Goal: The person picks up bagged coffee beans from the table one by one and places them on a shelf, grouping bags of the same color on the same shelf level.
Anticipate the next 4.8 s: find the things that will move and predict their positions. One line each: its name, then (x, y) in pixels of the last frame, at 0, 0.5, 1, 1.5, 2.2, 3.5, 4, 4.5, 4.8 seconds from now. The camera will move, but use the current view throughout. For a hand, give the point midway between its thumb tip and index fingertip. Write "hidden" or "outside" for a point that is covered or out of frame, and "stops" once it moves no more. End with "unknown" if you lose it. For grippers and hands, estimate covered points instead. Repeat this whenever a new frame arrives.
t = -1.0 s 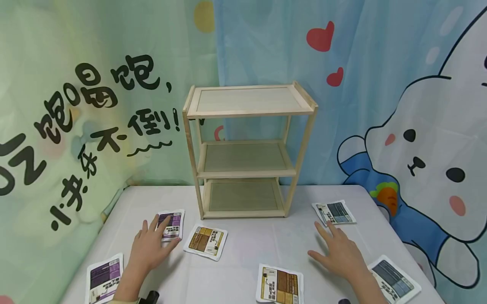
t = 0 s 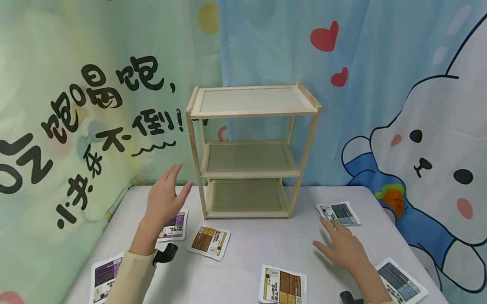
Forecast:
blue-gray coffee bag: (339, 215) (339, 215) (339, 215) (339, 215) (334, 213) (330, 208) (328, 208) (339, 197) (341, 192)
left hand: (207, 172) (204, 146) (205, 119) (211, 103) (213, 106) (210, 106) (209, 106) (212, 103) (213, 104)
right hand: (328, 226) (326, 220) (324, 216) (327, 215) (351, 210) (349, 203) (346, 203) (354, 191) (356, 185)

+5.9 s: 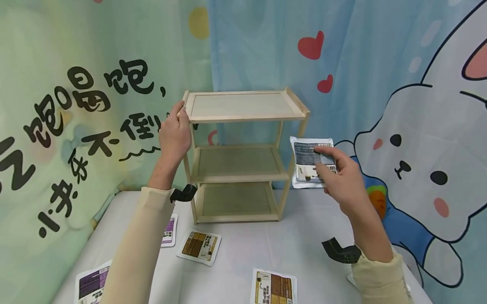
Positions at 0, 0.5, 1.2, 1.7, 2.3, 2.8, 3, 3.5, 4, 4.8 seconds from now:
blue-gray coffee bag: (313, 163) (273, 126) (223, 91) (207, 94) (201, 103) (207, 104) stops
right hand: (327, 153) (288, 119) (245, 89) (230, 91) (227, 96) (241, 99) (249, 102) (291, 137) (338, 184) unknown

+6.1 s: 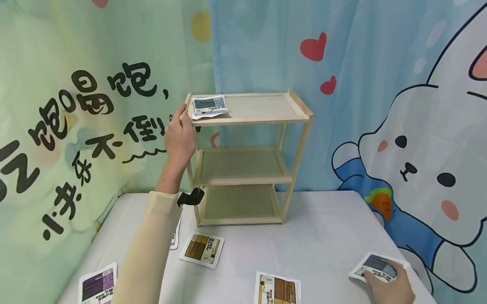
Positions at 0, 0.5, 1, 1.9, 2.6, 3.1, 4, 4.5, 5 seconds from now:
blue-gray coffee bag: (378, 269) (344, 201) (331, 168) (301, 100) (274, 91) (269, 99) (271, 104) stops
right hand: (386, 261) (357, 195) (341, 164) (310, 100) (288, 90) (283, 97) (296, 100) (303, 105) (306, 145)

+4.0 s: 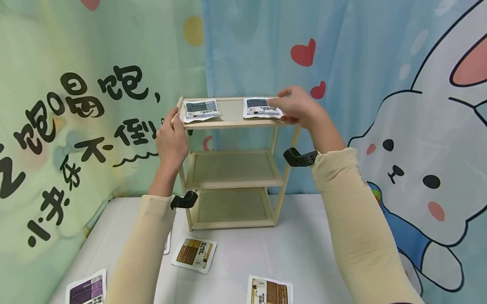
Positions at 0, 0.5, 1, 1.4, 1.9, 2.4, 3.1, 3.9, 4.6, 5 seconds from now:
brown and yellow coffee bag: (270, 293) (270, 293) (270, 293) (270, 293) (270, 293) (270, 293) (261, 276) (248, 264) (225, 242) (214, 247)
right hand: (287, 104) (293, 109) (296, 148) (289, 190) (286, 239) (295, 268) (284, 242) (269, 238) (248, 233) (235, 237)

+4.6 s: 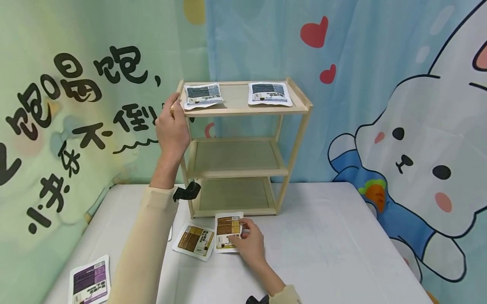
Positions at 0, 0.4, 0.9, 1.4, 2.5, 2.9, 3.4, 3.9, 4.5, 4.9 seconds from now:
brown and yellow coffee bag: (229, 232) (218, 237) (219, 232) (220, 209) (211, 149) (211, 147) (210, 151) (209, 155) stops
right hand: (251, 223) (238, 226) (240, 219) (241, 198) (234, 139) (234, 137) (233, 141) (234, 145) (239, 152) (235, 184)

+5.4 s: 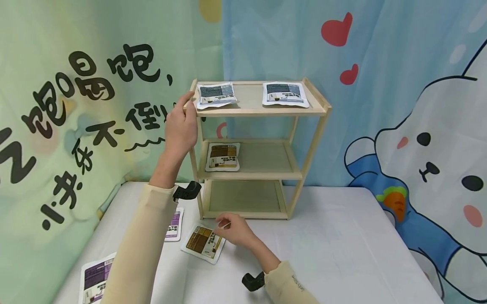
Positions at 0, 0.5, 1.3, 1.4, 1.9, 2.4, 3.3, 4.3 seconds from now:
brown and yellow coffee bag: (204, 243) (201, 245) (209, 247) (212, 246) (234, 229) (255, 204) (273, 160) (272, 152)
right hand: (233, 222) (229, 232) (231, 239) (233, 237) (255, 223) (277, 199) (293, 158) (295, 149)

